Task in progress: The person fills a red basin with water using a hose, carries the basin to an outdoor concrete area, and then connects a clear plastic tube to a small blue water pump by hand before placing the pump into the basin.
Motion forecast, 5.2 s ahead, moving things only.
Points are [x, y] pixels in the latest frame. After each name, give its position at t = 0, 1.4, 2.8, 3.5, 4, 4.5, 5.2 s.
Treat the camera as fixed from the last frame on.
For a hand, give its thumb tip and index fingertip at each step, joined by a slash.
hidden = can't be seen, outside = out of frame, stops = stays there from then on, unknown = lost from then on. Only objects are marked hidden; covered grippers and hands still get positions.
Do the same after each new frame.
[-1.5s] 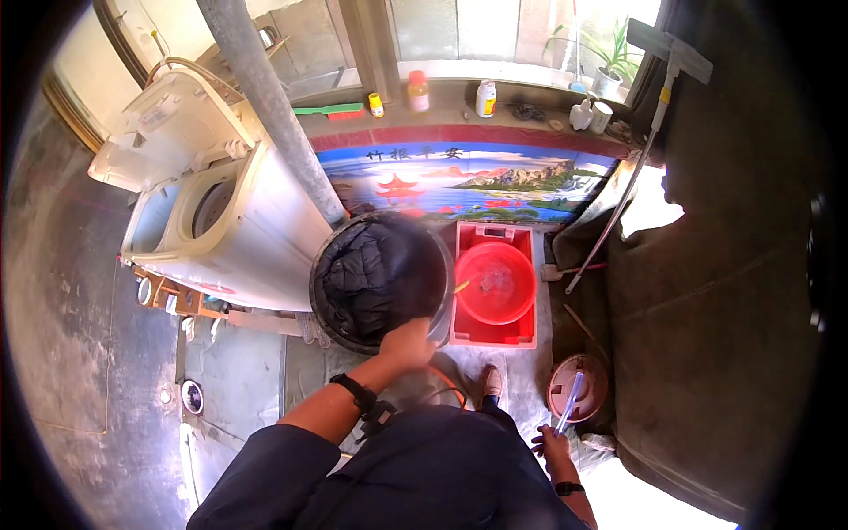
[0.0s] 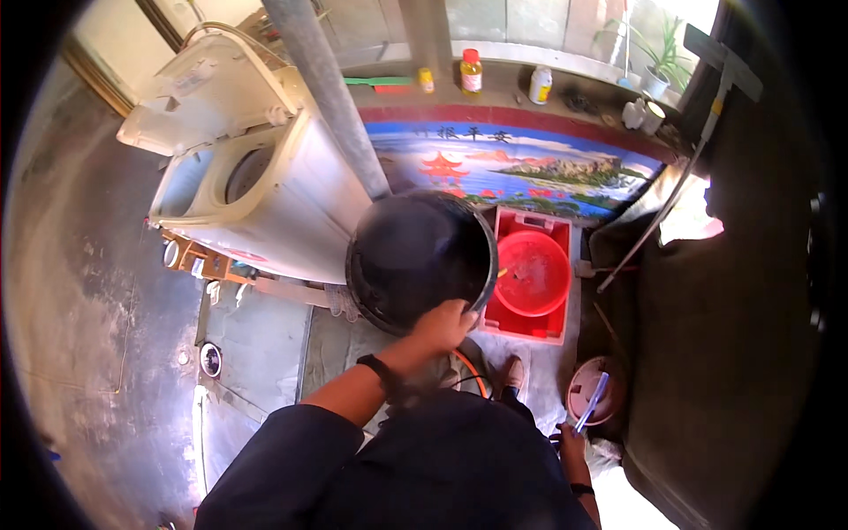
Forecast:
clear plastic tube: [591, 404] [591, 423] [620, 351] [597, 308] [574, 279] [568, 267] [573, 266]
left hand: [472, 320]/[464, 313] [460, 284]/[460, 280] [461, 291]/[466, 281] [522, 335]/[515, 333] [499, 311]/[492, 310] [499, 303]/[488, 294] [498, 304]/[488, 293]
right hand: [565, 424]/[556, 428] [567, 434]/[556, 439] [604, 364]/[596, 372] [589, 316]/[587, 319] [570, 288]/[574, 286] [566, 276]/[571, 269] [569, 275]/[574, 277]

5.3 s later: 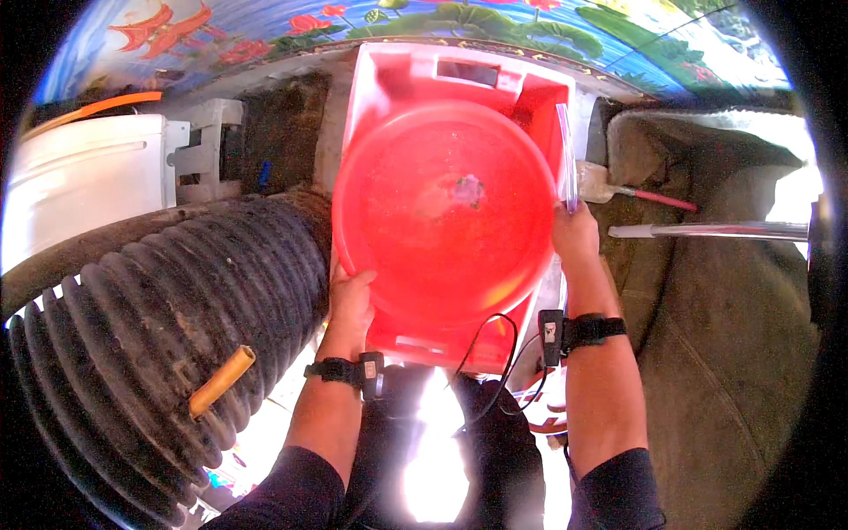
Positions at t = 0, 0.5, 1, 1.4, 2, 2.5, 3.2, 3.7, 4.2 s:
red plastic basin: [444, 215] [447, 220] [518, 297] [643, 454] [705, 497] [683, 511] [680, 518] [705, 503] [730, 482]
clear plastic tube: [570, 179] [588, 195] [663, 292] [697, 409] [684, 489] [644, 520] outside [663, 520] [698, 500]
left hand: [376, 271]/[361, 241] [371, 277]/[360, 248] [381, 333]/[369, 290] [436, 445]/[448, 399] [681, 486]/[709, 452] [697, 488]/[712, 471] [701, 489]/[704, 483] [721, 477]/[724, 472] [742, 460]/[744, 455]
right hand: [558, 204]/[570, 206] [570, 215]/[572, 219] [638, 306]/[625, 301] [663, 425]/[654, 417] [676, 494]/[668, 490] [639, 521]/[637, 517] [629, 529]/[629, 526] [665, 515]/[665, 513] [699, 495]/[699, 492]

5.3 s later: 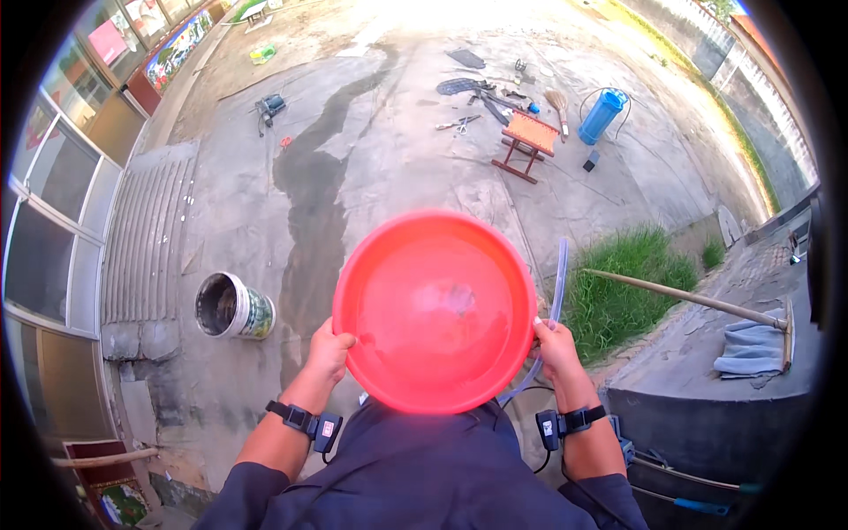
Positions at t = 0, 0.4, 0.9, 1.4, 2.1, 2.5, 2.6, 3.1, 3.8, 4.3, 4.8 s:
red plastic basin: [435, 311] [428, 203] [427, 125] [415, 89] [398, 96] [390, 108] [389, 110] stops
clear plastic tube: [556, 305] [526, 201] [505, 128] [479, 86] [451, 92] [436, 105] [434, 106] [428, 117] [431, 104] [438, 80] [402, 79]
left hand: [355, 339]/[356, 314] [358, 234]/[358, 217] [371, 149]/[371, 138] [374, 112]/[370, 107] [368, 113]/[366, 111] [363, 124]/[362, 122] [363, 126]/[362, 124] [363, 135]/[362, 132] [402, 99]/[401, 102] [440, 72]/[443, 77] [438, 101]/[428, 105]
right hand: [535, 318]/[524, 325] [511, 212]/[503, 221] [493, 131]/[488, 139] [470, 91]/[467, 98] [443, 97]/[442, 104] [429, 109]/[428, 114] [427, 112]/[426, 116] [421, 120]/[422, 126] [421, 104]/[421, 110] [430, 95]/[434, 99] [493, 134]/[496, 145]

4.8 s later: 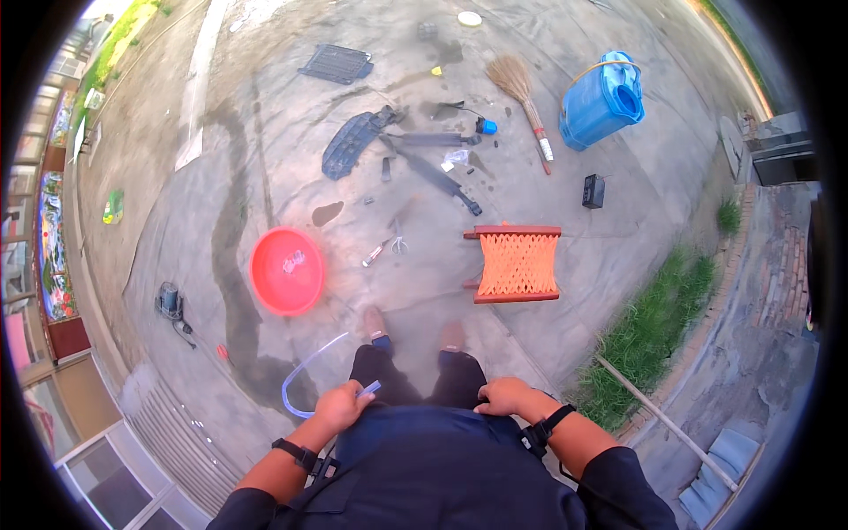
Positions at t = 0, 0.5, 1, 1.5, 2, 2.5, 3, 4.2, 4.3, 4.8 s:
clear plastic tube: [290, 378] [354, 339] [358, 312] [377, 237] [383, 216] [361, 188] [379, 173] [404, 155] stops
small black hose connector: hidden hidden hidden hidden hidden [470, 173] [474, 185] [472, 102] stops
left hand: [372, 397]/[360, 396] [365, 354]/[355, 355] [374, 323]/[370, 330] [389, 263]/[385, 274] [367, 176]/[350, 180] [415, 164]/[399, 170] [437, 156]/[425, 164] [460, 122]/[459, 113] [461, 124]/[459, 114] [462, 120]/[458, 120]
right hand: [476, 411]/[482, 398] [493, 349]/[492, 339] [521, 263]/[523, 255] [566, 221]/[561, 221] [541, 151]/[538, 153] [487, 177]/[488, 176] [479, 190]/[479, 183] [477, 103]/[470, 100] [474, 105]/[467, 102] [472, 109]/[464, 105]

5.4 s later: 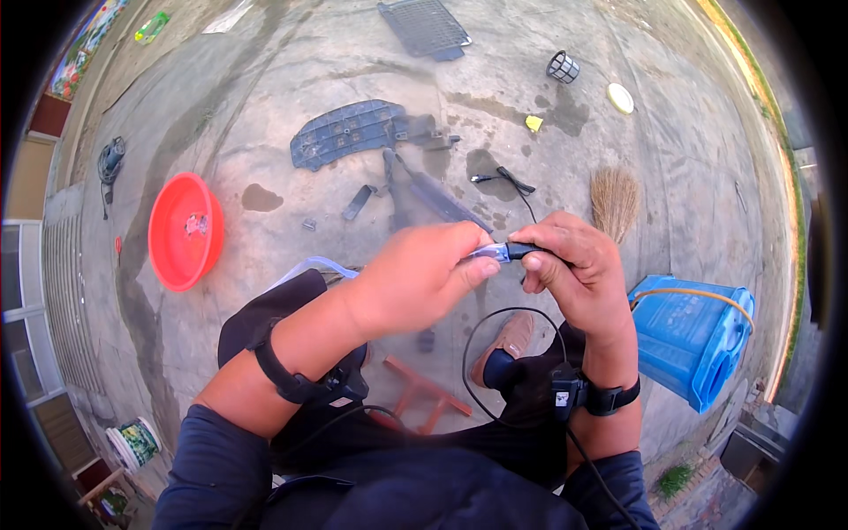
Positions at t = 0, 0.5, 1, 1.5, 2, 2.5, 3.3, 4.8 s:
clear plastic tube: [315, 261] [318, 241] [306, 257] [323, 263] [468, 205] [394, 202] [310, 272] [310, 275]
small black hose connector: [522, 249] [514, 256] [508, 255] [573, 196] hidden hidden hidden hidden
left hand: [491, 269]/[489, 262] [478, 274]/[478, 254] [489, 261]/[478, 273] [484, 238]/[477, 260] [472, 203]/[471, 230] [474, 214]/[468, 215] [483, 281]/[492, 260] [487, 285]/[489, 262]
right hand: [528, 261]/[518, 244] [522, 261]/[506, 253] [516, 266]/[506, 254] [572, 214]/[569, 206] [541, 283]/[535, 290] [505, 279]/[508, 282] [532, 272]/[529, 253] [537, 244]/[534, 260]

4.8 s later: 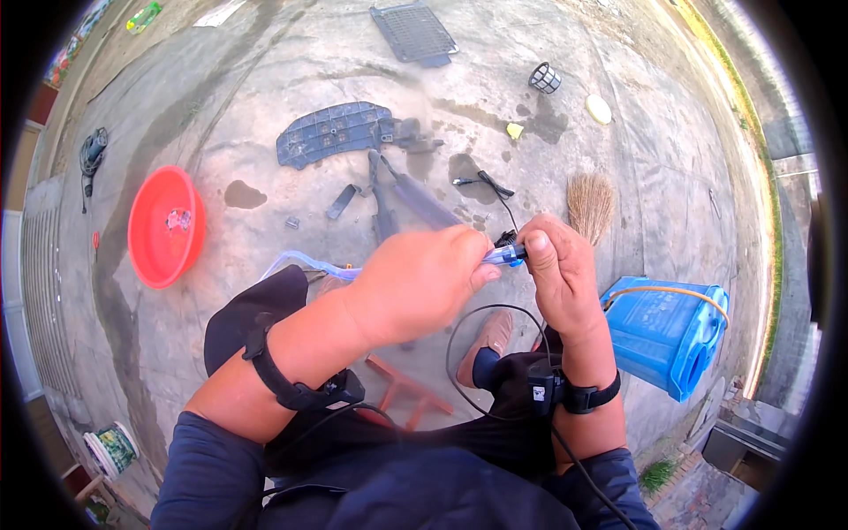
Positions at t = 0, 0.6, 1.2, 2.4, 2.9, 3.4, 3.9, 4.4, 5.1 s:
clear plastic tube: [311, 262] [314, 263] [312, 261] [313, 260] [311, 254] [305, 267] [314, 274] [305, 270] [424, 189]
small black hose connector: hidden hidden hidden hidden hidden hidden hidden [545, 246] [673, 216]
small black hose connector: [517, 252] [506, 254] [496, 255] [497, 253] [496, 256] [508, 232] [517, 227] [502, 205] [477, 170]
left hand: [483, 273]/[484, 251] [491, 276]/[468, 263] [480, 277]/[470, 258] [478, 279]/[466, 261] [480, 279]/[466, 261] [495, 255]/[481, 249] [487, 248]/[484, 244] [476, 235]/[472, 220] [455, 196]/[446, 184]
right hand: [530, 233]/[524, 250] [521, 238]/[516, 263] [508, 239]/[495, 258] [509, 240]/[509, 256] [504, 240]/[505, 255] [510, 241]/[488, 225] [514, 239]/[499, 215] [540, 212]/[524, 196] [677, 196]/[672, 187]

